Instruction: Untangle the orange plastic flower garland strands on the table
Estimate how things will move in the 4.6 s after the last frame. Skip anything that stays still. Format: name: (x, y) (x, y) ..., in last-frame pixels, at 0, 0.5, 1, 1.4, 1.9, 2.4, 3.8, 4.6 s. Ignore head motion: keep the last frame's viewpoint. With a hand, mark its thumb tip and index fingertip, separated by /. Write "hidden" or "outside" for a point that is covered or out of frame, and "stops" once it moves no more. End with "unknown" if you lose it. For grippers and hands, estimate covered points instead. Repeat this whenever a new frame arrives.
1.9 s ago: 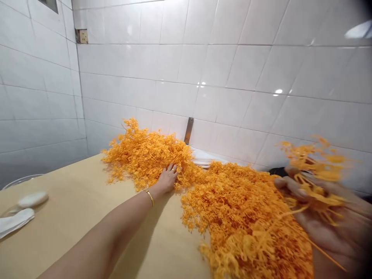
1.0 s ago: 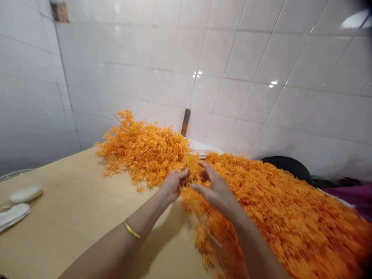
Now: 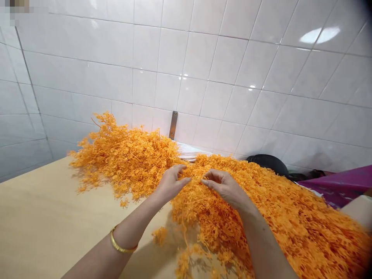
orange plastic flower garland strand: (187, 217) (185, 214) (183, 220) (180, 221) (180, 226) (182, 227) (177, 229) (182, 234)
left hand: (191, 179)/(189, 175) (194, 181)/(193, 180) (184, 192)/(185, 186) (192, 188)/(190, 187) (193, 197)/(190, 194) (195, 195)/(194, 191) (190, 196)/(189, 195) (195, 201)/(191, 201)
right hand: (203, 179)/(205, 185) (201, 175)/(204, 169) (199, 179)/(202, 175) (196, 183)/(196, 172) (199, 177)/(197, 173) (198, 176)/(202, 182) (208, 169)/(212, 174) (185, 182)/(192, 189)

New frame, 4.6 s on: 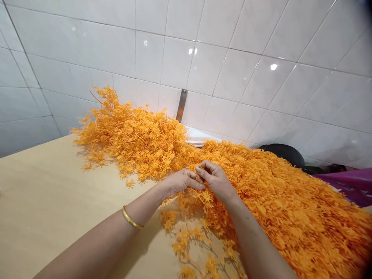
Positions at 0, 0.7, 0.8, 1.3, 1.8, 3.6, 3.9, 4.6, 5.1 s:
orange plastic flower garland strand: (191, 221) (189, 216) (185, 213) (188, 214) (187, 206) hidden (150, 172) (159, 202) (163, 195)
left hand: (206, 189)/(201, 188) (197, 180)/(197, 179) (195, 186)/(194, 184) (199, 171)/(198, 169) (197, 164)/(194, 163) unknown
right hand: (196, 168)/(202, 176) (200, 161)/(204, 167) (223, 152)/(229, 161) (243, 155)/(240, 153) (242, 174)/(241, 166) (306, 209)/(327, 188) (290, 230)/(300, 200) (205, 220)/(198, 204) (190, 205)/(182, 190)

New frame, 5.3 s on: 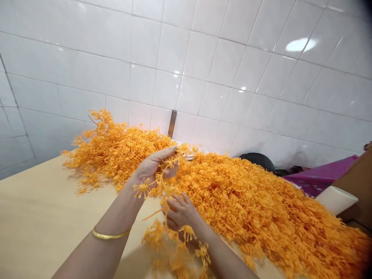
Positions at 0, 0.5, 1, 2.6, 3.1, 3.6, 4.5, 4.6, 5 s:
orange plastic flower garland strand: (166, 203) (169, 201) (185, 218) (154, 205) hidden hidden (173, 210) (172, 211) (173, 216)
left hand: (178, 151)/(177, 158) (185, 172)/(182, 171) (196, 177)/(193, 173) (164, 148)/(167, 146) unknown
right hand: (173, 216)/(168, 206) (199, 170)/(193, 170) (201, 171)/(205, 177) (189, 225)/(182, 222) (190, 221)/(184, 209) (200, 191)/(198, 184) (196, 174)/(198, 182) (198, 173)/(200, 183) (191, 180)/(194, 187)

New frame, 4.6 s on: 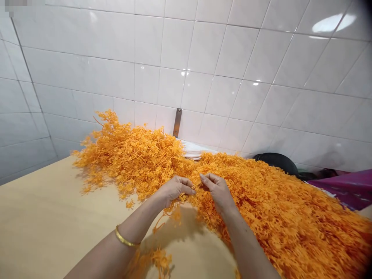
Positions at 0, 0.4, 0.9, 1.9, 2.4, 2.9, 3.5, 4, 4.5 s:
orange plastic flower garland strand: (170, 217) (171, 223) (175, 223) (177, 226) (178, 228) (177, 224) (177, 225) (176, 224) (179, 225)
left hand: (196, 193)/(193, 191) (197, 192)/(193, 194) (197, 193)/(195, 192) (200, 187)/(195, 188) (196, 192)/(191, 188) (196, 181)/(190, 185) (197, 183)/(192, 187) (197, 184)/(193, 185) (200, 186)/(192, 184)
right hand: (200, 175)/(204, 185) (192, 182)/(196, 190) (242, 169)/(244, 161) (203, 185)/(202, 176) (195, 185)/(204, 190) (203, 176)/(209, 183) (201, 179)/(203, 186) (200, 178)/(207, 189) (202, 178)/(207, 187)

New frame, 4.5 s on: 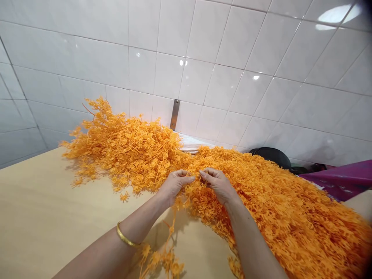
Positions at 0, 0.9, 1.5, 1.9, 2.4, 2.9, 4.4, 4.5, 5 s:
orange plastic flower garland strand: (176, 217) (186, 218) (191, 219) (190, 217) (185, 217) (183, 218) (173, 227) (173, 227) (172, 232)
left hand: (197, 179)/(189, 177) (193, 173)/(193, 173) (190, 174)/(193, 175) (187, 173)/(190, 176) (195, 172)/(188, 178) (191, 185)/(192, 182) (191, 178)/(187, 186) (190, 179)/(187, 186) (197, 179)/(192, 188)
right hand: (200, 171)/(205, 180) (198, 169)/(200, 178) (193, 172)/(194, 178) (190, 173)/(190, 179) (203, 166)/(205, 174) (196, 173)/(194, 173) (209, 164)/(208, 169) (197, 172)/(200, 178) (202, 167)/(210, 179)

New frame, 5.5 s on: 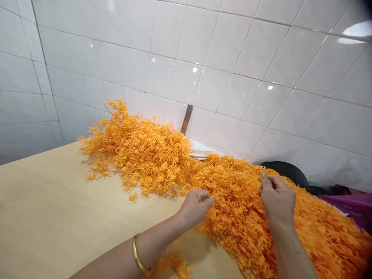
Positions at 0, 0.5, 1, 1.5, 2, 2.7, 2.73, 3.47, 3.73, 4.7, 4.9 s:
orange plastic flower garland strand: (177, 252) (187, 231) (205, 249) (193, 239) (191, 231) (204, 233) (203, 232) (197, 229) (198, 233) (196, 233) (200, 233)
left hand: (213, 197)/(204, 204) (203, 192)/(200, 191) (211, 199)/(204, 199) (202, 176)/(196, 185) (214, 204)/(208, 202) (220, 192)/(215, 193) (220, 194)/(213, 194) (203, 177)/(207, 187) (202, 176)/(203, 185) (190, 170)/(194, 174) (196, 171)/(201, 181)
right hand: (257, 171)/(252, 177) (235, 175)/(230, 178) (238, 171)/(237, 180) (218, 178)/(223, 188) (218, 176)/(222, 187) (211, 181)/(216, 192) (211, 181)/(216, 192) (237, 178)/(235, 179) (220, 178)/(227, 191) (219, 187)/(215, 188) (222, 182)/(221, 186)

